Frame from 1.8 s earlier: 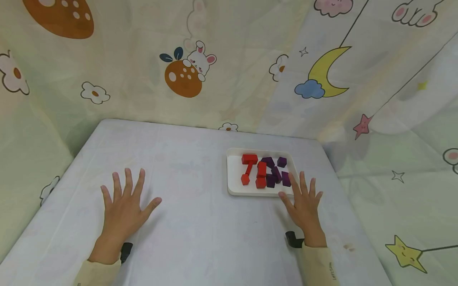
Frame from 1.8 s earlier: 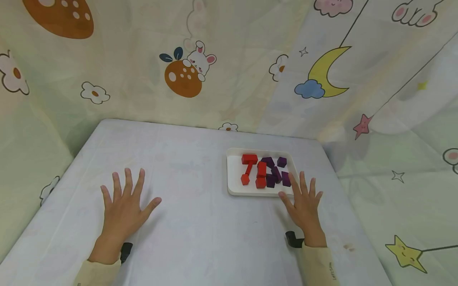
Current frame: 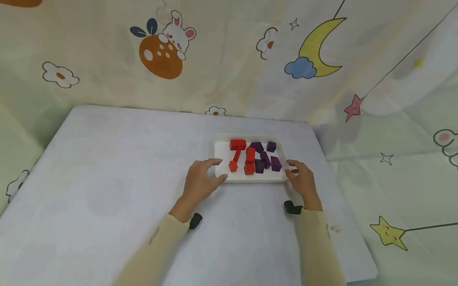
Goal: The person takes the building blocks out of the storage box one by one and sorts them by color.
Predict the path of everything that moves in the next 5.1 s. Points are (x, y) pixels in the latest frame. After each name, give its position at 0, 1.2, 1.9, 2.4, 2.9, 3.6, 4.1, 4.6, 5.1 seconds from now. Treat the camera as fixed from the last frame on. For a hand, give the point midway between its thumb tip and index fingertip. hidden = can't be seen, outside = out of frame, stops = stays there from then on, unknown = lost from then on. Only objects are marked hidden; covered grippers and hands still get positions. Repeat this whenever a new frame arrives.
small red block: (233, 166) (234, 164) (201, 147) (198, 150) stops
red cube: (249, 169) (249, 169) (249, 169) (249, 169) (249, 169) (250, 166) (249, 166) (252, 165) (218, 153)
left hand: (225, 169) (234, 164) (203, 149) (199, 149) (219, 143) (255, 164) (251, 168) (255, 165) (219, 154)

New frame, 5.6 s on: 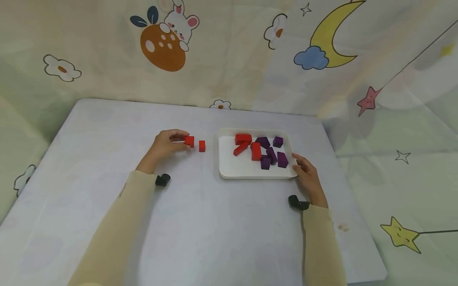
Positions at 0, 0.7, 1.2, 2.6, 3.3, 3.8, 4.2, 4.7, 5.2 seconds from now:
thin red bar block: (240, 149) (240, 149) (240, 149) (245, 148) (168, 138) (169, 145) stops
left hand: (190, 141) (189, 138) (231, 145) (244, 144) (168, 135) (168, 142) (188, 130) (238, 117) (244, 132)

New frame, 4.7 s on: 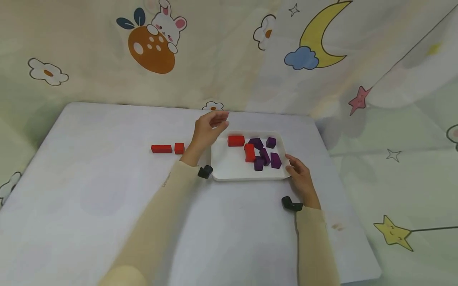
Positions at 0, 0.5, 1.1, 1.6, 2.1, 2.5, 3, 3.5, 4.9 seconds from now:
thick red rectangular block: (236, 141) (237, 140) (236, 140) (227, 135) (160, 133) (133, 141) (134, 148) stops
left hand: (229, 118) (236, 133) (238, 137) (225, 132) (157, 131) (130, 140) (130, 146) (164, 137) (251, 152)

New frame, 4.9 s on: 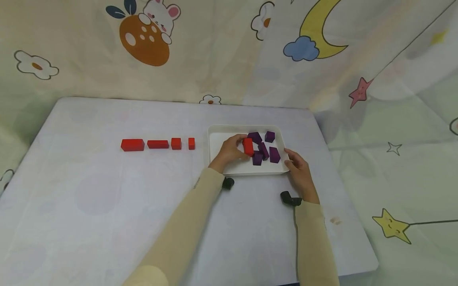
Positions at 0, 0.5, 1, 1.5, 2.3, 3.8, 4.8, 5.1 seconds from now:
red arch block: (248, 147) (252, 146) (231, 149) (160, 139) (108, 144) stops
left hand: (250, 147) (255, 146) (232, 148) (161, 138) (106, 142) (216, 152) (263, 154) (260, 158)

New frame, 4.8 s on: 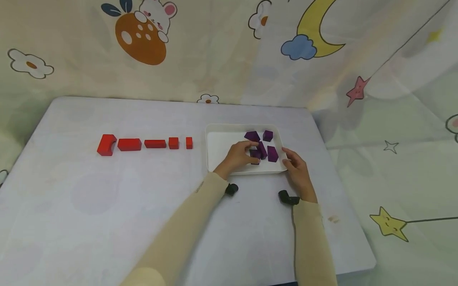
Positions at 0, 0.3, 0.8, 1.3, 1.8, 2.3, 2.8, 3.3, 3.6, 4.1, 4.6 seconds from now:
purple pentagon block: (255, 156) (255, 158) (255, 156) (252, 156) (247, 157) (206, 154) (191, 158) stops
left hand: (260, 153) (258, 157) (262, 159) (254, 158) (250, 158) (208, 155) (191, 158) (191, 159) (206, 148) (246, 123) (256, 132)

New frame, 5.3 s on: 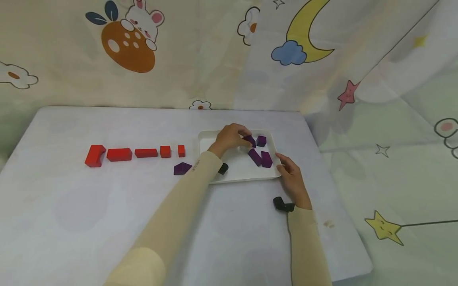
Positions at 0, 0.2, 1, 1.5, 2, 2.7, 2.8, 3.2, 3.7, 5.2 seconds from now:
purple pentagon block: (249, 141) (248, 137) (183, 154) (161, 169) stops
purple bar block: (255, 157) (255, 157) (255, 157) (255, 157) (255, 157) (255, 157) (255, 157) (255, 157) (255, 156) (149, 161)
left hand: (253, 140) (251, 138) (183, 154) (159, 169) (160, 166) (231, 162) (240, 160) (258, 151) (255, 153) (144, 162)

